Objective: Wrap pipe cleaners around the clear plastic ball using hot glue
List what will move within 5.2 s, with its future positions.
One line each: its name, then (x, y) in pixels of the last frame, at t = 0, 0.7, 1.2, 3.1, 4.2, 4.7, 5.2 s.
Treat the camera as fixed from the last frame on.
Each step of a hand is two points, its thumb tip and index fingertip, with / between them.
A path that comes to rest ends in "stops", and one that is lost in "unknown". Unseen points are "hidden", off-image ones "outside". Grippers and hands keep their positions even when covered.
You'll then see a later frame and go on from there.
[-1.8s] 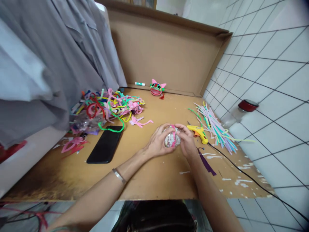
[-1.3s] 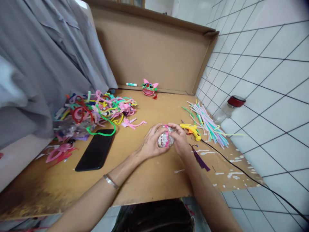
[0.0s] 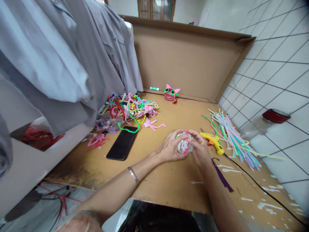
tangle of multicolored pipe cleaners: (134, 108) (134, 108) (134, 108) (140, 110) (141, 108) (135, 105) (141, 105)
left hand: (186, 155)/(189, 137) (186, 155)/(189, 137) (185, 155)/(189, 137) (139, 94)/(140, 91) (145, 98)/(146, 95) (155, 104)/(153, 104) (144, 81)/(140, 81)

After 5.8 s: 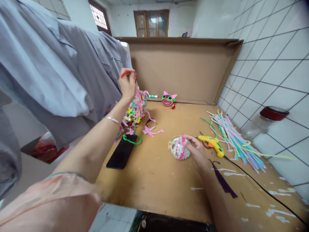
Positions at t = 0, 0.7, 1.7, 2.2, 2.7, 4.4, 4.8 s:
red pipe cleaner: (131, 75) hidden (148, 111) (151, 122) (151, 124) (152, 114) (198, 135)
tangle of multicolored pipe cleaners: (136, 107) (139, 117) (137, 117) (133, 117) (132, 118) hidden hidden
left hand: (136, 77)/(138, 78) (179, 155)/(179, 134) (154, 111)/(153, 113) (154, 123)/(157, 123) (156, 127)/(155, 130) unknown
right hand: (183, 143)/(183, 139) (183, 143)/(183, 138) (192, 136)/(188, 136) (172, 142)/(172, 131) (152, 137)/(148, 140) (146, 113)/(154, 131) (210, 112)/(201, 134)

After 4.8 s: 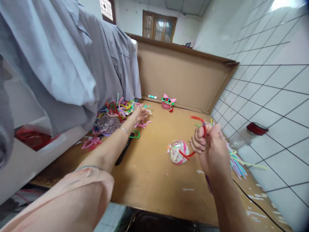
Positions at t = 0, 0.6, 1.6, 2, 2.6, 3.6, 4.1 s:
clear plastic ball with pink band: (178, 152) (178, 152) (178, 152) (178, 152) (178, 152) (174, 143) (167, 136)
red pipe cleaner: (202, 139) (183, 174) (168, 150) (184, 145) (192, 122) (180, 131) (176, 147)
right hand: (216, 120)/(204, 138) (186, 141)/(183, 148) (179, 170)/(173, 178) (195, 173)/(189, 172) (195, 138)/(190, 138) (186, 144)/(182, 144) (180, 150)/(178, 151)

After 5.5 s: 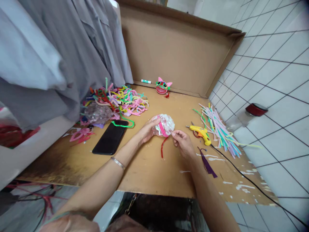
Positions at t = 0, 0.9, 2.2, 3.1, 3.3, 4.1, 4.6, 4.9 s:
clear plastic ball with pink band: (164, 126) (148, 113) (154, 116) (167, 129) stops
red pipe cleaner: (165, 140) (160, 116) (175, 153) (186, 152) (211, 145) (213, 145) (172, 166) (171, 165)
left hand: (161, 119)/(164, 118) (140, 103)/(146, 103) (152, 110)/(150, 107) (170, 137)/(166, 119) (171, 136)/(168, 121) (168, 134)/(167, 121) stops
right hand: (171, 134)/(173, 136) (209, 129)/(207, 133) (179, 140)/(176, 136) (192, 123)/(190, 120) (192, 120)/(193, 117) (177, 131)/(172, 127) (174, 135)/(171, 130) (174, 135)/(170, 130)

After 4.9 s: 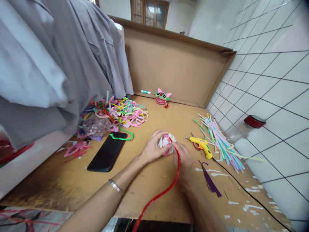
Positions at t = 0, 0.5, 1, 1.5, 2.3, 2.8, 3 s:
red pipe cleaner: (172, 184) (169, 184) (170, 187) (172, 189) (181, 189) (165, 183) (154, 178)
right hand: (174, 149)/(170, 144) (173, 149)/(169, 144) (172, 149)/(167, 145) (172, 148)/(167, 145) (174, 147)/(169, 145) (171, 150)/(166, 146) (171, 153)/(164, 149)

